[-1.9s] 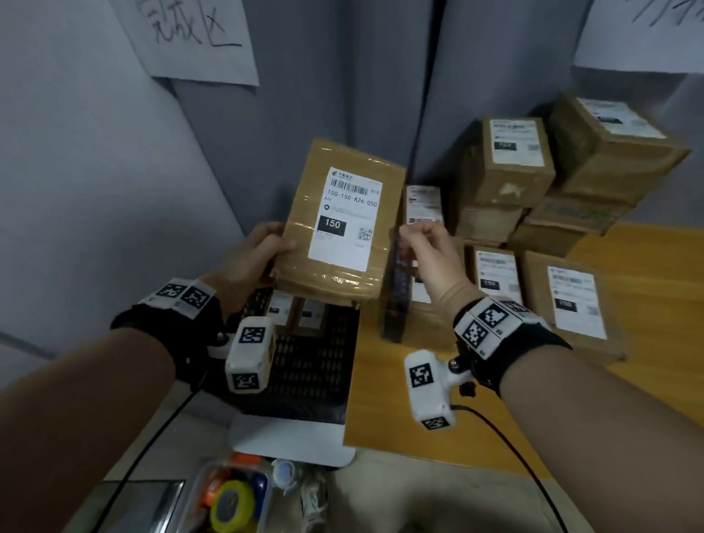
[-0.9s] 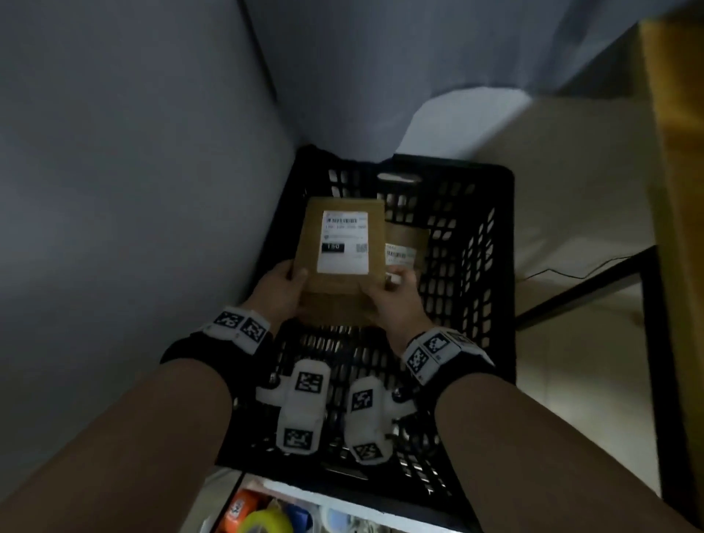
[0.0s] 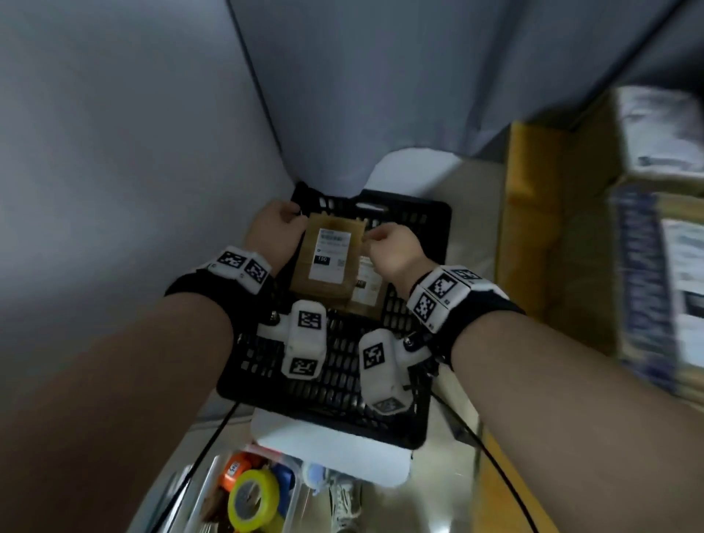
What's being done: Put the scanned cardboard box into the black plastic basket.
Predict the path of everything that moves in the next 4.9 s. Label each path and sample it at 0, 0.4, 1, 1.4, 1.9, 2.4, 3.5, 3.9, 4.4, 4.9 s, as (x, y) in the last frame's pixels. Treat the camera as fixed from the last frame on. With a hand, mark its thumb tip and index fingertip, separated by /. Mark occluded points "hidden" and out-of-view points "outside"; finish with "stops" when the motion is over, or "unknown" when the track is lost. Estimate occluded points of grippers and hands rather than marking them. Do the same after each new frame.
cardboard box with blue tape: (665, 286) (665, 286) (665, 286) (650, 306) (530, 263) (388, 229) (389, 262) (394, 253) stops
left hand: (304, 214)/(297, 208) (535, 199)/(541, 209) (698, 331)/(594, 335) (600, 339)/(563, 364) (473, 334)/(488, 300) (341, 249)/(335, 227) (316, 263)/(313, 261) (322, 249)/(317, 246) (481, 198)/(474, 203) outside
right hand: (365, 237)/(363, 238) outside outside outside (605, 358)/(627, 295) (395, 270)/(418, 261) (405, 295)/(418, 283) (391, 265)/(401, 257) (559, 213)/(542, 226) outside

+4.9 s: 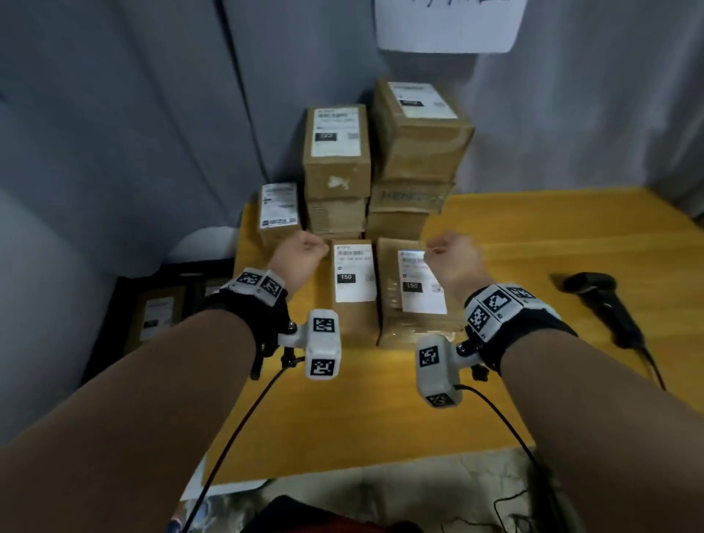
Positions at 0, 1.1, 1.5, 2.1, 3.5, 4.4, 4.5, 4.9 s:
flat cardboard box labeled 150: (418, 288) (442, 285) (405, 259) (142, 273) (169, 391) (167, 383) (162, 382) (151, 379)
left hand: (326, 245)/(327, 246) (417, 307)/(401, 293) (354, 281)/(348, 277) (109, 296)/(128, 293) (135, 399)/(130, 402) (141, 384)/(140, 382) (137, 378)/(137, 376) (98, 315)/(102, 313)
right hand: (427, 251)/(424, 245) (462, 317)/(463, 318) (429, 298)/(439, 285) (168, 281)/(201, 289) (193, 368)/(227, 352) (192, 385)/(201, 377) (192, 371)/(203, 369) (163, 319)/(168, 320)

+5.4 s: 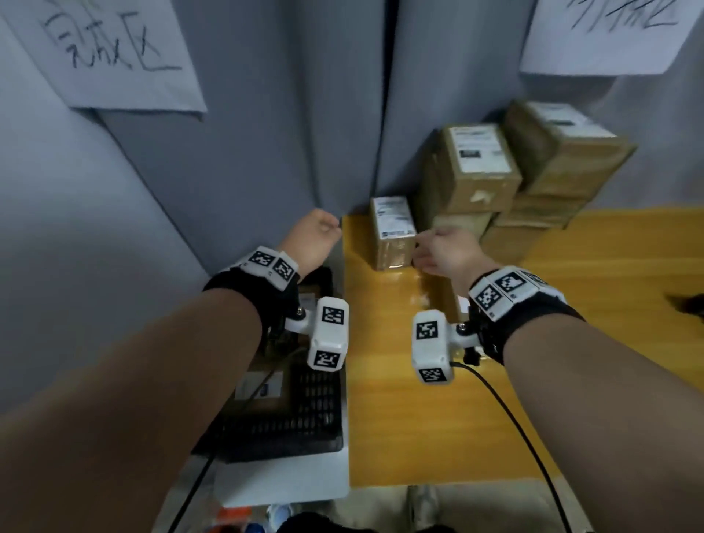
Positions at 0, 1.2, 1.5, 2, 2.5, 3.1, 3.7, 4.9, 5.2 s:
cardboard box labeled 122: (477, 165) (483, 166) (460, 156) (270, 274) (278, 365) (306, 382) (311, 395) stops
left hand: (338, 231)/(336, 228) (477, 172)/(455, 198) (436, 184)/(437, 194) (260, 294)/(255, 302) (255, 373)/(262, 373) (255, 382)/(256, 386) (257, 375)/(258, 379) (413, 228)/(418, 230) (430, 264)/(433, 266)
right hand: (419, 236)/(411, 240) (522, 225)/(515, 230) (499, 231)/(494, 236) (339, 292)/(335, 299) (275, 369)/(300, 362) (310, 381)/(325, 374) (309, 385)/(312, 386) (505, 246)/(499, 252) (459, 295)/(500, 279)

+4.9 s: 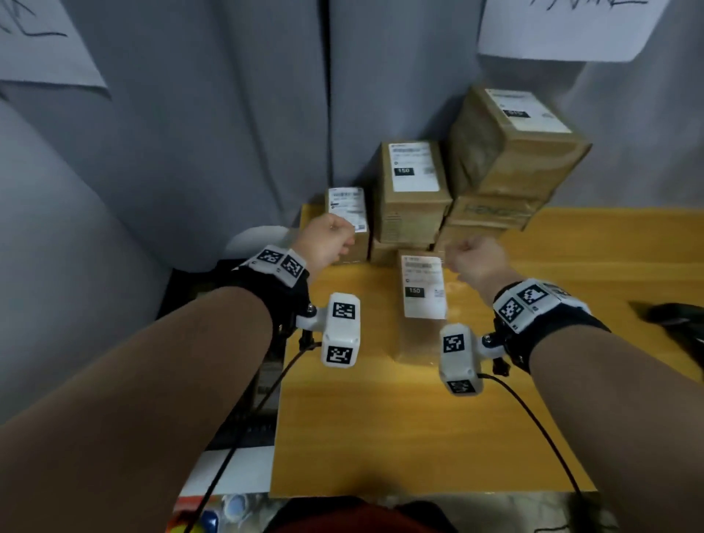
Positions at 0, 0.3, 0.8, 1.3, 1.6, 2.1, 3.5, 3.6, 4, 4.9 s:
narrow cardboard box labeled 150: (422, 302) (422, 299) (421, 297) (316, 293) (227, 300) (203, 357) (267, 372) stops
tall cardboard box labeled 010: (519, 141) (519, 141) (519, 141) (519, 141) (519, 141) (519, 141) (519, 141) (519, 141) (519, 141) (494, 145)
left hand: (348, 226)/(354, 229) (371, 265)/(375, 267) (358, 288)/(358, 290) (287, 299)/(287, 307) (184, 307)/(190, 316) (196, 355)/(181, 350) (208, 338)/(210, 342) (201, 317)/(204, 323) (221, 213)/(227, 217) (506, 119)/(482, 140)
right hand: (448, 249)/(443, 255) (401, 299)/(452, 281) (403, 316)/(444, 293) (308, 318)/(344, 287) (217, 323)/(261, 292) (189, 380)/(228, 357) (250, 349)/(261, 342) (242, 331)/(254, 321) (292, 221)/(294, 214) (575, 118)/(555, 153)

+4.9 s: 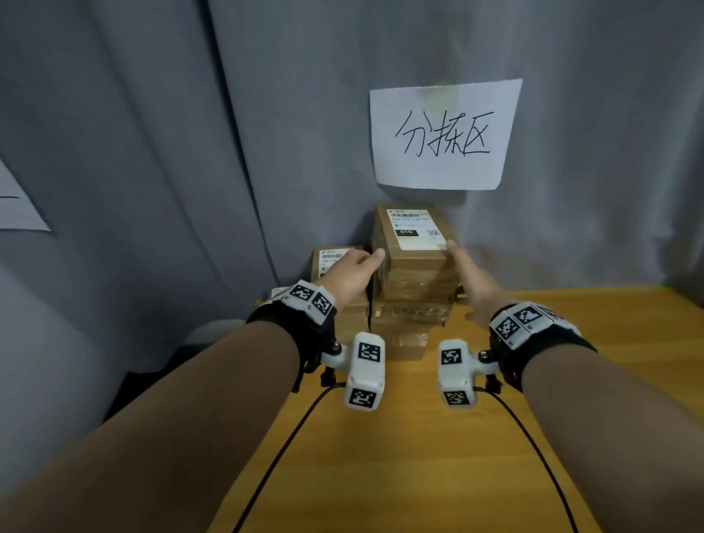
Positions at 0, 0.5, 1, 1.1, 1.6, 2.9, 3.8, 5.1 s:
tall cardboard box labeled 010: (415, 247) (396, 256) (228, 308) (188, 327) (118, 446) (144, 476) (50, 465) (50, 465)
cardboard box labeled 010 with green lettering: (411, 312) (411, 312) (411, 312) (411, 312) hidden hidden hidden (413, 281)
left hand: (383, 246)/(377, 257) (377, 266)/(362, 273) (193, 328)/(183, 322) (150, 350)/(141, 340) (87, 444)/(90, 449) (149, 487)/(153, 496) (109, 407)/(105, 416) (349, 293)/(343, 284)
right hand: (445, 241)/(446, 264) (420, 284)/(423, 278) (275, 324)/(277, 326) (241, 340)/(244, 342) (150, 438)/(161, 436) (195, 444)/(208, 439) (181, 387)/(193, 380) (426, 284)/(434, 312)

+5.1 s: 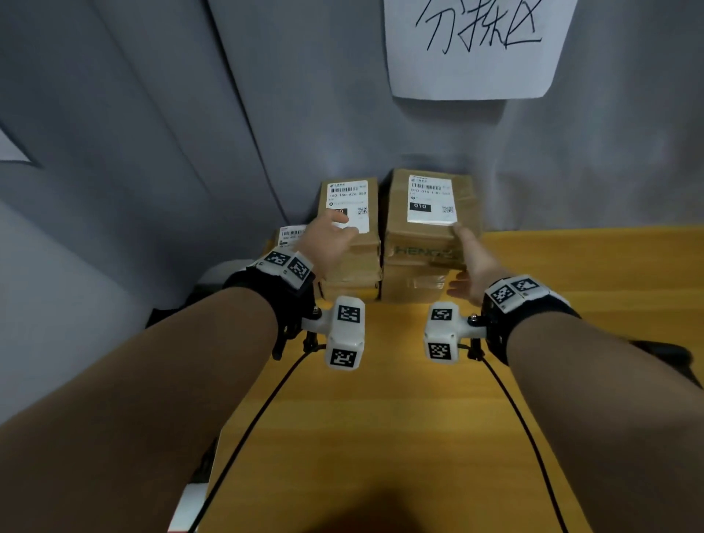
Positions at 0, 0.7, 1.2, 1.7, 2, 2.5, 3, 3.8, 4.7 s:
cardboard box labeled 010 with green lettering: (431, 217) (371, 203) (178, 298) (161, 370) (164, 351) (155, 338) stops
left hand: (357, 230)/(350, 220) (272, 241)/(276, 239) (98, 313)/(98, 317) (138, 385)/(144, 378) (129, 371)/(129, 372) (130, 362)/(130, 360) (114, 319)/(116, 329) (291, 249)/(289, 242) (283, 250)/(279, 245)
right hand: (445, 220)/(454, 252) (421, 215)/(439, 213) (194, 295)/(238, 277) (178, 364)/(213, 375) (181, 354)/(203, 354) (177, 357)/(186, 350) (159, 316)/(165, 320) (360, 255)/(388, 235) (310, 240)/(379, 203)

